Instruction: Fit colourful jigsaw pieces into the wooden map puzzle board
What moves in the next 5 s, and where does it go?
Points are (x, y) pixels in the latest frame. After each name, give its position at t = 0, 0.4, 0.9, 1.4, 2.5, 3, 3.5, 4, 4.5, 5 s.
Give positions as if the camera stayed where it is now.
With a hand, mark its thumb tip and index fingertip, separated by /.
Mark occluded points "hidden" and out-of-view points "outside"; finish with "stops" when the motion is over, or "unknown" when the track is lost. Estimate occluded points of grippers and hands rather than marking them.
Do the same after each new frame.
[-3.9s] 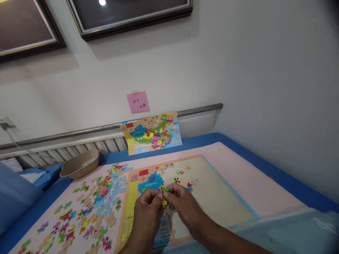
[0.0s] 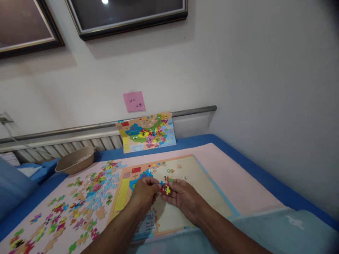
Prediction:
green, red and yellow jigsaw piece: (168, 186) (166, 190) (164, 190) (164, 190) (163, 192) (163, 192) (163, 192) (163, 192) (163, 190) (165, 188)
blue and red jigsaw piece: (163, 187) (159, 188) (159, 189) (159, 190) (158, 190) (158, 192) (157, 193) (157, 193) (157, 188) (158, 186)
left hand: (163, 184)/(158, 185) (160, 186)/(154, 187) (160, 187)/(155, 187) (161, 187)/(155, 189) (159, 187)/(154, 191) (159, 191)/(156, 190) (159, 193)/(153, 194) (159, 194)/(153, 196) (158, 184)/(153, 192) (160, 184)/(152, 192)
right hand: (165, 181)/(168, 182) (161, 183)/(164, 187) (162, 184)/(163, 186) (161, 184)/(163, 187) (160, 185)/(163, 188) (159, 186)/(163, 190) (160, 186)/(163, 189) (160, 186)/(165, 189) (161, 183)/(163, 188) (163, 180)/(164, 185)

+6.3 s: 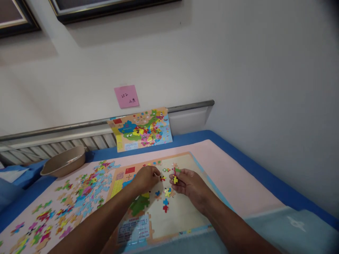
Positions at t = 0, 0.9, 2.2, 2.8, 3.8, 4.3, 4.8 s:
green, red and yellow jigsaw piece: (175, 176) (173, 181) (169, 186) stops
yellow, red and tan jigsaw piece with a black spot: (162, 178) (159, 176) (164, 183) (163, 183) (164, 184) (165, 196) (164, 196)
left hand: (156, 180)/(161, 179) (156, 176)/(154, 175) (161, 183)/(161, 180) (159, 184)/(159, 180) (158, 185)/(160, 182) (159, 198)/(163, 196) (157, 197)/(161, 195)
right hand: (171, 171)/(175, 175) (168, 176)/(173, 179) (165, 178)/(169, 182) (166, 178)/(170, 183) (167, 180)/(171, 182) stops

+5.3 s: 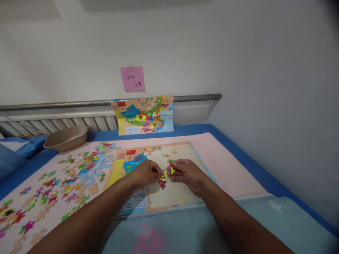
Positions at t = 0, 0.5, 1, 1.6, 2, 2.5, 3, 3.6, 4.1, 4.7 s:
green, red and yellow jigsaw piece: (172, 167) (172, 168) (178, 166) (179, 166) (180, 168) (185, 167) (181, 167) (180, 172) stops
yellow, red and tan jigsaw piece with a black spot: (164, 177) (163, 177) (162, 178) (150, 181) (146, 192) stops
left hand: (157, 178)/(162, 177) (157, 178)/(162, 178) (156, 176)/(160, 176) (143, 181)/(147, 181) (138, 191)/(144, 193) (140, 188)/(143, 191) stops
right hand: (170, 164)/(172, 166) (169, 163)/(172, 167) (173, 160)/(178, 164) (178, 162)/(180, 166) (179, 163)/(180, 167) (185, 162)/(187, 167) (183, 163)/(184, 166) (186, 167)/(188, 171) (183, 171)/(182, 169) (183, 169)/(184, 170)

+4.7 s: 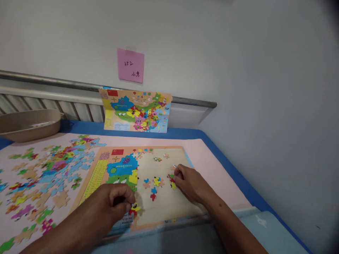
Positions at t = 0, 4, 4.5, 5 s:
yellow, red and tan jigsaw piece with a black spot: (135, 209) (134, 190) stops
left hand: (130, 205)/(131, 209) (128, 187)/(127, 196) unknown
right hand: (175, 177)/(177, 178) (172, 182)/(167, 174) (173, 183)/(168, 174) (165, 190)/(162, 193)

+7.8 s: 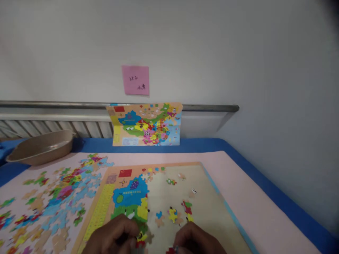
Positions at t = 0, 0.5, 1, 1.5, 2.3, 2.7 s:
blue and red jigsaw piece: hidden outside (176, 246) (175, 249) outside outside
yellow, red and tan jigsaw piece with a black spot: hidden hidden hidden (142, 244) outside hidden

